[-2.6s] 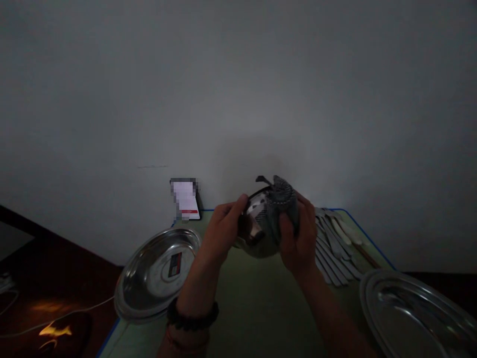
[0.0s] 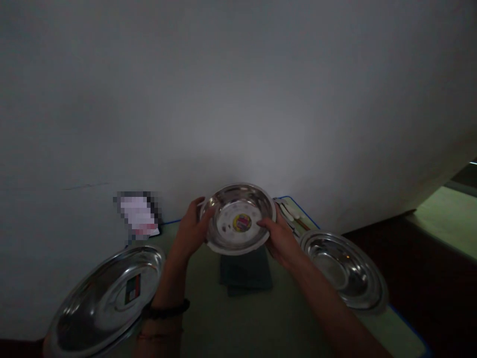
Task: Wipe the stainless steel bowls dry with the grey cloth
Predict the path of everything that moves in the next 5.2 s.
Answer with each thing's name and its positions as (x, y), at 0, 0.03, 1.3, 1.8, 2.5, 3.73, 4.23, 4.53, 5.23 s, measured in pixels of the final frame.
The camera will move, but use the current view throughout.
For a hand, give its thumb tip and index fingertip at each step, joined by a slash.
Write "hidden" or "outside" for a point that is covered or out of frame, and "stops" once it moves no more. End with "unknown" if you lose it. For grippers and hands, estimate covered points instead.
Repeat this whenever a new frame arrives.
steel bowl with round yellow sticker: (238, 220) (240, 219) (262, 254) (263, 268) (290, 266) hidden hidden hidden hidden
stack of nested steel bowls: (343, 270) (343, 270) (346, 275) (298, 237) (289, 247) (330, 261) stops
steel bowl with dark rectangular label: (108, 297) (108, 297) (108, 297) (108, 297) (108, 297) (108, 297) (108, 297) (106, 301) (196, 238)
left hand: (216, 207)/(211, 201) (219, 209)/(215, 205) (251, 221)/(250, 215) (257, 226)/(261, 216) (262, 213)/(267, 215) (206, 236)/(199, 252) (170, 273)/(165, 276) (163, 274)/(163, 271) (177, 259)/(200, 253)
right hand: (258, 220)/(257, 199) (260, 217)/(259, 198) (349, 244)/(354, 238) (311, 211)/(310, 200) (305, 226)/(301, 211) (241, 242)/(235, 237) (213, 255)/(208, 252) (214, 262)/(209, 255) (221, 219)/(222, 219)

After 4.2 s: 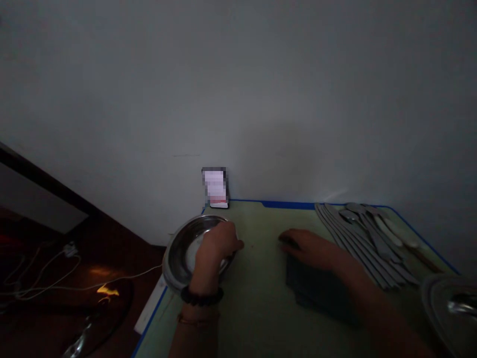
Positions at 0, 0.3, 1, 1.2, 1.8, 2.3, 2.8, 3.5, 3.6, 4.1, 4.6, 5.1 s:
grey cloth: (317, 283) (317, 283) (317, 283) (317, 283) (317, 283) (317, 283) (332, 306) (346, 214) (351, 195) (296, 233) (327, 206) (298, 220)
steel bowl with dark rectangular label: (195, 249) (199, 250) (284, 226) (296, 220) (279, 229) (273, 225) (270, 225) (271, 227) (287, 221) (307, 233) (350, 240) (319, 214)
left hand: (242, 245)/(236, 245) (237, 244)/(235, 240) (267, 244)/(288, 245) (279, 236)/(288, 214) (258, 220)/(262, 208) (260, 211)/(263, 198) (260, 208)/(262, 196) (262, 202)/(262, 198) (264, 195)/(273, 201) (282, 200)/(284, 198) (309, 209)/(308, 200) (283, 191)/(283, 178)
right hand: (283, 245)/(276, 238) (285, 252)/(277, 241) (307, 212)/(300, 210) (313, 221)/(304, 213) (318, 223)/(306, 218) (311, 253)/(306, 244) (315, 277)/(305, 261) (350, 202)/(353, 193) (339, 206)/(338, 195) (295, 247)/(295, 237) (318, 204)/(314, 194) (291, 236)/(277, 222)

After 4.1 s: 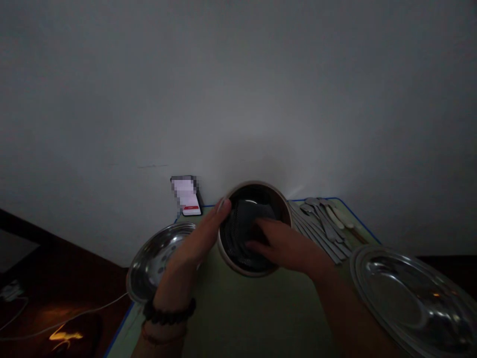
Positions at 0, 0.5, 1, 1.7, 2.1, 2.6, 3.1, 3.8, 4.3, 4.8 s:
grey cloth: (247, 229) (264, 203) (241, 216) (240, 230) (271, 200) (256, 199) (254, 191) (231, 207) (235, 217) (241, 212)
steel bowl with dark rectangular label: (254, 228) (279, 227) (259, 210) (256, 214) (281, 223) (270, 204) (242, 196) (230, 184) (227, 186) (230, 189)
left hand: (230, 201)/(240, 200) (249, 207)/(258, 200) (225, 193)/(234, 183) (232, 199)/(230, 178) (255, 206)/(258, 190) (234, 198)/(251, 186) (221, 194)/(217, 173) (208, 192)/(203, 168) (209, 191)/(204, 169) (217, 199)/(205, 178)
right hand: (248, 241)/(251, 234) (261, 202)/(261, 195) (237, 231)/(230, 222) (240, 242)/(228, 233) (266, 200)/(264, 192) (247, 211)/(248, 190) (258, 216)/(246, 200) (236, 222)/(224, 215) (241, 232)/(224, 226) (235, 221)/(228, 211)

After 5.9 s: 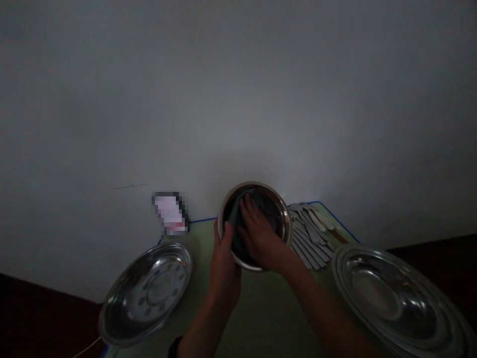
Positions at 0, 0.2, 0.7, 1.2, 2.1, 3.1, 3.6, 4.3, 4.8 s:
grey cloth: (252, 217) (237, 223) (250, 221) (255, 207) (273, 203) (242, 224) (270, 213) (261, 216) (250, 225)
steel bowl with dark rectangular label: (254, 226) (254, 225) (226, 216) (244, 222) (258, 228) (232, 204) (248, 219) (231, 218) (246, 206)
left hand: (229, 221)/(228, 211) (221, 218)/(234, 211) (207, 215)/(204, 203) (226, 217)/(222, 204) (233, 221)/(229, 204) (223, 221)/(199, 195) (235, 225)/(227, 202) (209, 219)/(206, 199) (238, 230)/(216, 201)
right hand: (241, 229)/(238, 203) (229, 242)/(225, 213) (239, 240)/(234, 229) (254, 215)/(269, 187) (270, 200)/(278, 186) (242, 211)/(244, 204) (267, 198)/(277, 195) (256, 208)/(266, 197) (245, 212)/(248, 206)

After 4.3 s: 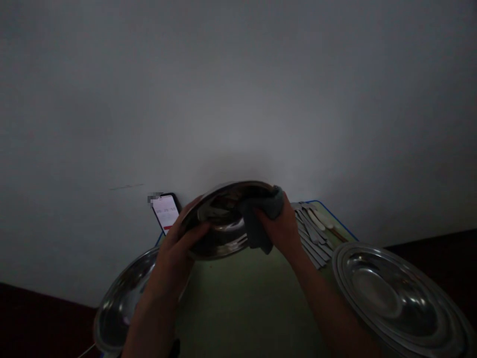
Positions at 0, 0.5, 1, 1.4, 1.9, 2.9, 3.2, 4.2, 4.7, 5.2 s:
grey cloth: (260, 216) (249, 225) (256, 218) (257, 220) (247, 228) (256, 222) (264, 217) (263, 214) (264, 215) (260, 216)
steel bowl with dark rectangular label: (230, 219) (245, 206) (238, 213) (229, 222) (240, 213) (227, 216) (236, 231) (239, 210) (229, 220) (231, 210)
left hand: (207, 220)/(204, 200) (237, 230)/(215, 201) (212, 220)/(207, 198) (212, 224)/(204, 199) (223, 226)/(208, 191) (211, 217)/(199, 194) (226, 223)/(224, 205) (212, 215)/(200, 191) (208, 220)/(209, 207) (211, 217)/(209, 197)
right hand: (255, 208)/(265, 197) (243, 213)/(247, 206) (257, 205)/(261, 202) (249, 214)/(259, 199) (247, 212)/(249, 207) (248, 215)/(256, 201) (256, 208)/(265, 201) (258, 204)/(265, 201) (257, 208)/(264, 197) (252, 210)/(258, 197)

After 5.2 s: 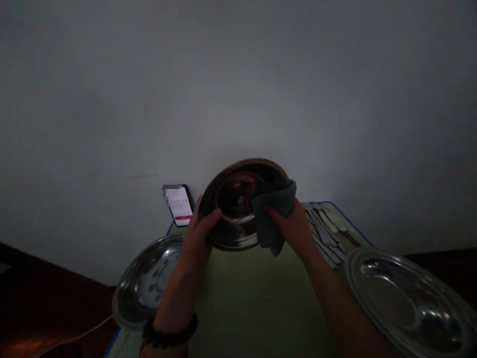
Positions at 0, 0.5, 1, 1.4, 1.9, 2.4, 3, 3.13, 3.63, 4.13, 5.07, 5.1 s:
grey cloth: (271, 212) (287, 206) (275, 213) (264, 217) (275, 211) (255, 220) (270, 207) (272, 205) (263, 220) (281, 198) (272, 207) (267, 205)
steel bowl with dark rectangular label: (243, 204) (256, 214) (241, 220) (252, 201) (239, 218) (231, 204) (243, 208) (242, 207) (256, 211) (269, 225) stops
left hand: (225, 209)/(222, 189) (231, 223)/(229, 193) (224, 215)/(219, 187) (234, 223)/(218, 189) (225, 217)/(225, 196) (216, 206)/(222, 203) (223, 202)/(232, 197) (224, 199)/(234, 193) (243, 207)/(234, 190) (241, 207)/(251, 199) unknown
right hand: (263, 206)/(270, 193) (277, 198)/(287, 192) (268, 205)/(276, 194) (263, 203)/(268, 197) (269, 204)/(278, 190) (255, 212)/(264, 204) (271, 205)/(289, 183) (273, 202)/(281, 190) (267, 224)/(258, 223) (264, 213)/(246, 203) (255, 223)/(246, 224) (252, 226)/(244, 228)

